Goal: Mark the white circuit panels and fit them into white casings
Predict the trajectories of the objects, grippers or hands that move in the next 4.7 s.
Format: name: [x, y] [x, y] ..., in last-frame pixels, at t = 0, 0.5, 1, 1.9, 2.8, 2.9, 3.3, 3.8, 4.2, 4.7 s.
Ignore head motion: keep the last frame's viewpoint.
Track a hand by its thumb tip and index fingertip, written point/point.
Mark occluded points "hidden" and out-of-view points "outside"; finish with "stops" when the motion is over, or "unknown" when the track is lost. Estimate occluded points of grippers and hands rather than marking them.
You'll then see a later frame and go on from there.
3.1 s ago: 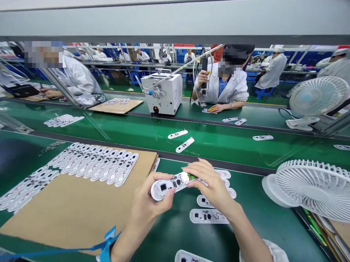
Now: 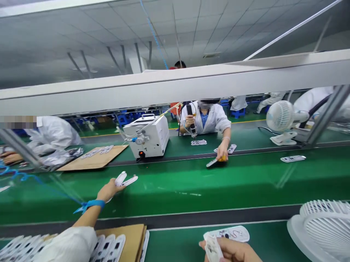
white battery holder with green batteries: hidden [238, 224] [289, 245] outside outside outside outside outside hidden hidden
white oval circuit panel: [119, 180] [126, 187] [138, 206] outside stops
white oval circuit panel: [127, 183] [131, 188] [142, 211] outside outside stops
left hand: [125, 184]/[121, 186] [135, 186]/[127, 192] unknown

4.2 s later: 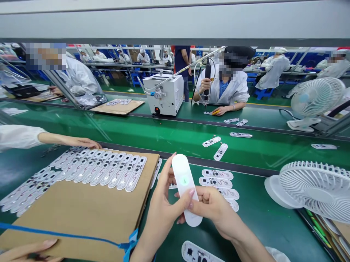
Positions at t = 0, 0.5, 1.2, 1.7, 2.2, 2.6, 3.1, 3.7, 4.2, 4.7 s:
white battery holder with green batteries: hidden hidden [194, 183] [214, 172] [256, 160] [254, 161] [252, 165] [252, 167] [253, 166] [206, 189]
white oval circuit panel: [187, 190] [184, 191] [143, 160] [127, 146] [127, 146] [127, 146] hidden hidden hidden hidden
white oval circuit panel: [212, 141] [212, 141] [212, 141] [212, 141] [188, 131] [182, 135] [175, 196] [181, 188] [178, 189] [178, 189]
white oval circuit panel: [220, 152] [220, 152] [220, 152] [220, 152] [193, 133] [186, 137] [178, 198] [180, 198] [175, 201] [175, 201]
white oval circuit panel: [225, 205] [225, 205] [225, 205] [225, 205] [225, 205] [225, 205] [225, 205] [225, 205] [220, 203] [191, 193]
left hand: [189, 187]/[172, 157] [192, 187]/[170, 157] [145, 158]/[147, 146] [167, 143]/[165, 140] [182, 141]/[180, 137] [175, 141]/[172, 138] [160, 205]/[164, 192] [181, 198]/[183, 191] [206, 209]/[205, 205] [182, 195]/[171, 189]
right hand: [186, 202]/[180, 207] [184, 202]/[179, 209] [192, 177]/[185, 181] [214, 166]/[202, 166] [261, 151]/[242, 152] [257, 153]/[240, 155] [256, 158]/[238, 158] [255, 163]/[239, 166] [253, 163]/[238, 162] [200, 199]/[194, 186]

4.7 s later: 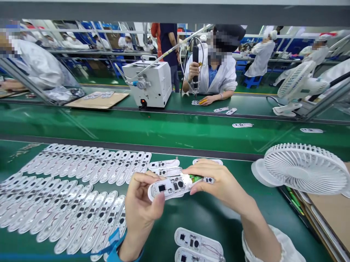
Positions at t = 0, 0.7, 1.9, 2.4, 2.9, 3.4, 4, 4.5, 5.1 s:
white battery holder with green batteries: [192, 180] hidden hidden hidden [189, 174] [219, 157] [225, 155] [208, 156] [205, 158]
white oval circuit panel: [172, 187] [173, 181] [168, 189] [159, 197] [90, 167] [66, 162] stops
white oval circuit panel: [211, 180] [211, 180] [211, 180] [211, 180] [211, 180] [211, 180] [207, 185] [184, 168] [179, 165]
left hand: [165, 190]/[154, 184] [173, 176]/[159, 152] [171, 177]/[154, 155] [166, 179]/[154, 158] [95, 163]/[96, 156] [130, 157]/[134, 154] [197, 192]/[198, 187] [189, 170]/[183, 162] [184, 155]/[186, 158]
right hand: [186, 191]/[179, 178] [168, 193]/[163, 197] [167, 204]/[160, 208] [169, 198]/[159, 219] [188, 170]/[180, 167] [220, 151]/[208, 149] [225, 150]/[214, 145] [204, 163]/[201, 152] [202, 166]/[200, 153]

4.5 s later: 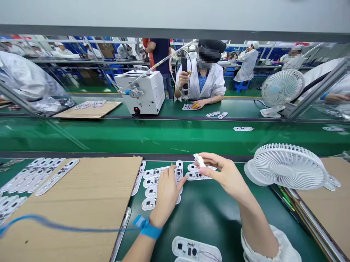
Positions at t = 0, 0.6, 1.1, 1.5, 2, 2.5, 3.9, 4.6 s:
white battery holder with green batteries: [200, 162] [198, 164] [186, 175] [184, 179] hidden hidden [168, 193] [217, 153]
white oval circuit panel: [179, 175] [174, 172] [158, 175] [158, 182] [163, 184] [155, 189] [59, 177] [60, 178]
left hand: [184, 176]/[178, 168] [178, 161]/[181, 164] [166, 180]/[160, 162] [172, 187]/[161, 168] [177, 180]/[161, 159] [177, 180]/[162, 160] [72, 171]/[65, 164] [148, 166]/[149, 162]
right hand: [197, 169]/[194, 158] [195, 171]/[193, 159] [178, 184]/[176, 171] [178, 187]/[174, 174] [166, 195]/[160, 195] [168, 199]/[158, 200] [169, 180]/[160, 196] [226, 143]/[210, 146]

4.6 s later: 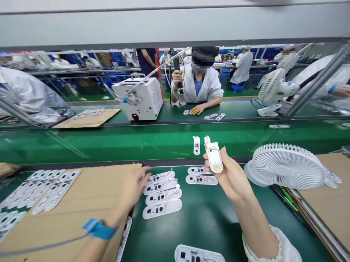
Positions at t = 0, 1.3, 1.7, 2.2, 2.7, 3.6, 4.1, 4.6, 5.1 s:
white battery holder with green batteries: [214, 157] [187, 191] hidden hidden hidden [166, 201] [173, 191] [194, 170] [218, 156]
white oval circuit panel: [202, 180] [170, 203] [170, 188] [166, 199] [161, 203] [67, 189] [67, 192] stops
white oval circuit panel: [197, 146] [197, 146] [197, 146] [197, 146] [197, 146] [197, 146] [141, 145] [144, 144] [208, 226]
white oval circuit panel: [208, 143] [208, 143] [208, 143] [208, 143] [208, 143] [208, 143] [147, 146] [149, 147] [202, 233]
left hand: [148, 173]/[149, 169] [175, 207]/[163, 202] [168, 188]/[155, 171] [164, 194]/[151, 171] [158, 192]/[149, 173] [77, 183]/[79, 176] [143, 146]/[138, 146] [152, 146]/[149, 144] [197, 232]/[196, 220]
right hand: [222, 147]/[207, 151] [185, 199]/[176, 188] [170, 201]/[165, 198] [159, 214]/[158, 216] [154, 218]/[152, 219] [161, 202]/[158, 193] [168, 194]/[161, 186] [193, 168]/[185, 162] [218, 154]/[210, 147]

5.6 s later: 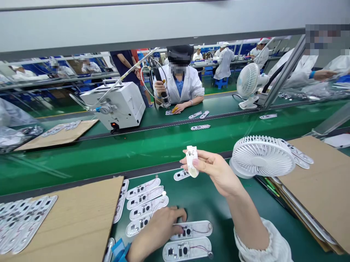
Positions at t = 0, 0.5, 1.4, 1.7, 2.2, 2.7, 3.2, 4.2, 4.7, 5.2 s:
white battery holder with green batteries: [192, 162] [190, 163] [149, 211] [150, 207] hidden hidden hidden [227, 202] [238, 201] [238, 201]
white oval circuit panel: [184, 175] [186, 177] [119, 232] [128, 211] [120, 225] [117, 228] [105, 245] [49, 219] stops
white oval circuit panel: [190, 230] [189, 236] [189, 236] [189, 236] [189, 236] [189, 236] [189, 236] [189, 236] [189, 230] [194, 201]
white oval circuit panel: [187, 250] [187, 250] [187, 250] [187, 250] [187, 250] [187, 250] [187, 250] [187, 250] [191, 250] [195, 215]
white oval circuit panel: outside outside outside outside outside outside outside outside outside [202, 228]
white oval circuit panel: hidden hidden hidden hidden hidden hidden hidden hidden outside [208, 244]
left hand: [181, 228]/[185, 224] [182, 185]/[181, 179] [132, 224]/[123, 220] [133, 209]/[123, 193] [141, 210]/[125, 182] [133, 208]/[126, 182] [119, 215]/[122, 193] [79, 214]/[80, 200] outside [192, 241]/[199, 226]
right hand: [190, 161]/[184, 154] [190, 159]/[183, 152] [154, 217]/[141, 211] [150, 215]/[138, 201] [123, 245]/[125, 237] [122, 242]/[123, 235] [117, 244]/[108, 257] [222, 204]/[222, 194] [200, 232]/[192, 216] [199, 204]/[190, 197]

